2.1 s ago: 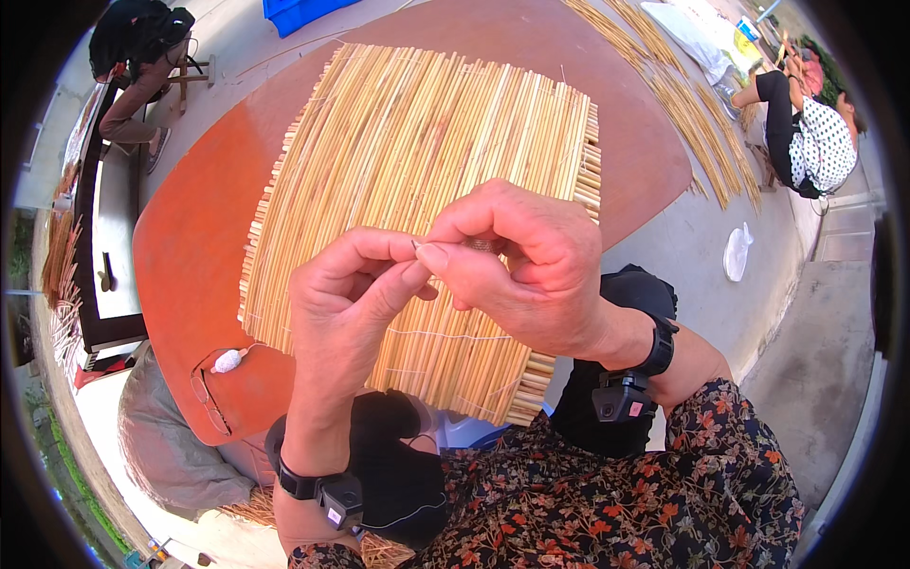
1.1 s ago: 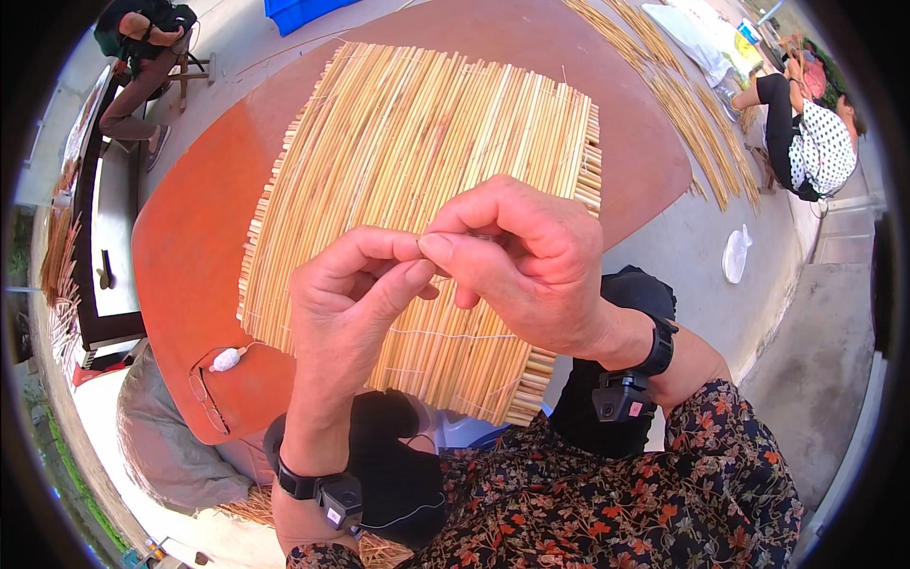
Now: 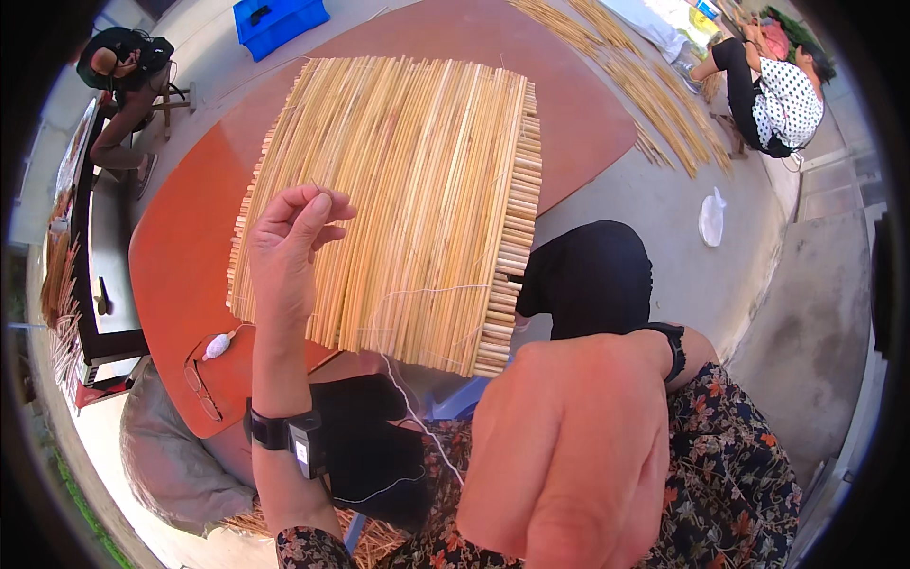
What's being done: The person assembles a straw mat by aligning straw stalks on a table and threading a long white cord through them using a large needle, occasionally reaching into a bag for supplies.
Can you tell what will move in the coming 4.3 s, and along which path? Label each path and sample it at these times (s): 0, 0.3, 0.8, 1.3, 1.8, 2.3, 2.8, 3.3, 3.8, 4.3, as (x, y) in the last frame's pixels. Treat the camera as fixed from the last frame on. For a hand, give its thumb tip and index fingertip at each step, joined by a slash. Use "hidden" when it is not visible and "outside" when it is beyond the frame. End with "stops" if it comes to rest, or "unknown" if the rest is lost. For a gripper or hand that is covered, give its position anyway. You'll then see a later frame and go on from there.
metal sewing needle: (321, 192) (355, 322) (446, 458) (485, 424) (470, 422) (455, 422) (461, 406) (455, 389) (420, 382) (426, 377)
long white cord: (421, 424) outside outside (520, 429) (502, 440) (493, 445) (492, 417) (501, 392) (480, 405) (494, 403)
left hand: (326, 201)/(330, 195) (363, 343)/(364, 337) (447, 459)/(447, 457) (491, 433)/(488, 425) (475, 430)/(471, 421) (461, 429)/(447, 414) (471, 415)/(470, 397) (459, 405)/(458, 393) (424, 396)/(418, 389) (432, 394)/(429, 382)

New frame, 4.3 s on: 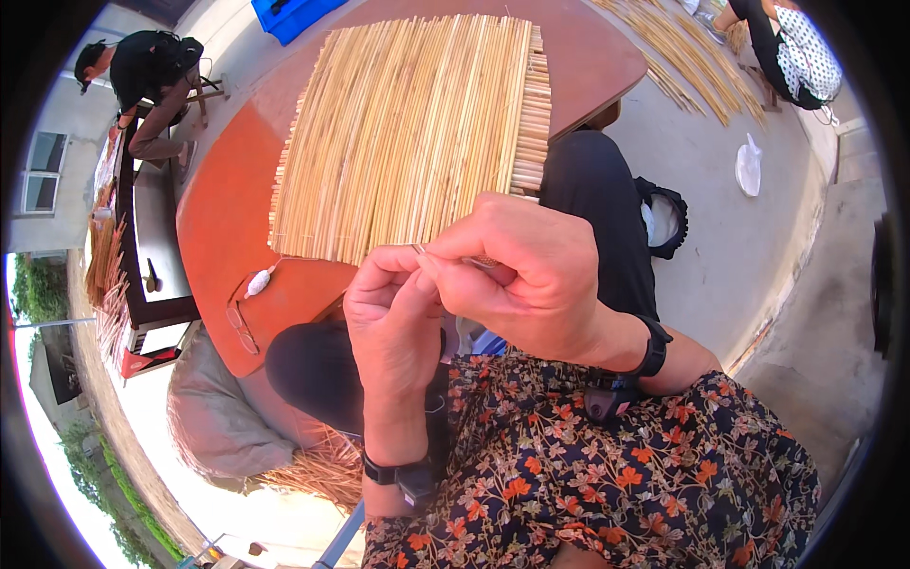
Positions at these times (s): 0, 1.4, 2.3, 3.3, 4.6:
metal sewing needle: (418, 252) (443, 264) (440, 265) (401, 260) (383, 276)
long white cord: (472, 262) (498, 278) (496, 276) (499, 400) (407, 320)
left hand: (424, 268)/(421, 257) (441, 280)/(434, 277) (443, 279)/(433, 275) (405, 266)/(397, 261) (392, 294)/(396, 281)
right hand: (445, 255)/(447, 260) (471, 272)/(479, 275) (463, 268)/(470, 271) outside/(591, 568) (411, 286)/(422, 288)

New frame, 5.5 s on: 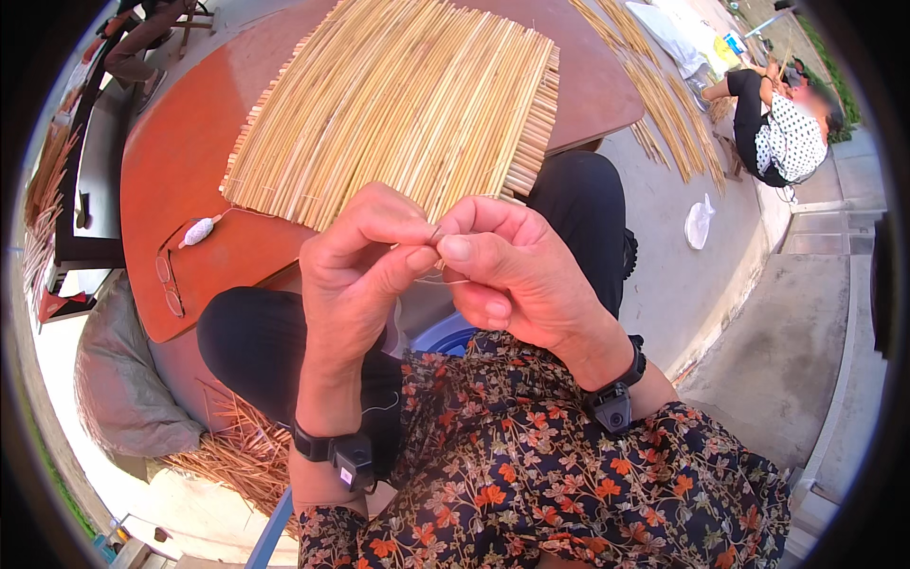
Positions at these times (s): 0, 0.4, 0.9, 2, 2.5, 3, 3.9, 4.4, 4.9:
metal sewing needle: (431, 239) (422, 223) (422, 219) (425, 227) stops
long white cord: (434, 279) (432, 274) (481, 237) (486, 247) stops
left hand: (437, 263)/(434, 239) (428, 236)/(423, 225) (420, 238)/(425, 225) (431, 250)/(431, 232) stops
right hand: (456, 235)/(449, 247) (450, 239)/(447, 242) (453, 227)/(463, 228) (447, 232)/(460, 236) (452, 237)/(470, 241) (446, 235)/(460, 240) (452, 236)/(461, 236) (451, 238)/(464, 240) (450, 243)/(470, 244)

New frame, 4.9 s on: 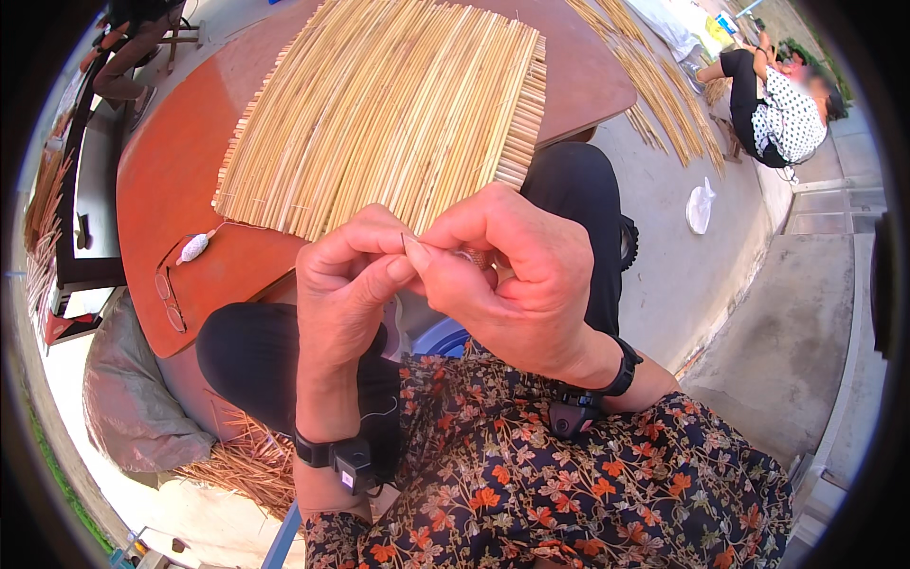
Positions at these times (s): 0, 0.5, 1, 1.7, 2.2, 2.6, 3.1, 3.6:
metal sewing needle: (404, 242) (407, 244) (408, 245) (409, 247) (406, 250) (389, 233) (415, 222) (372, 67)
long white cord: (464, 255) (464, 259) (465, 260) (464, 263) (463, 266) (443, 221) (438, 233) (394, 107)
left hand: (411, 264)/(413, 246) (414, 268)/(413, 253) (416, 269)/(414, 254) (412, 270)/(414, 256) (414, 271)/(413, 256) (388, 245)/(399, 228) (409, 226)/(417, 216) (368, 77)/(380, 77)
right hand: (427, 252)/(446, 252) (423, 249)/(440, 254) (425, 251)/(438, 253) (426, 253)/(440, 258) (423, 261)/(444, 263) (413, 228)/(418, 232) (428, 203)/(420, 210) (389, 41)/(394, 54)

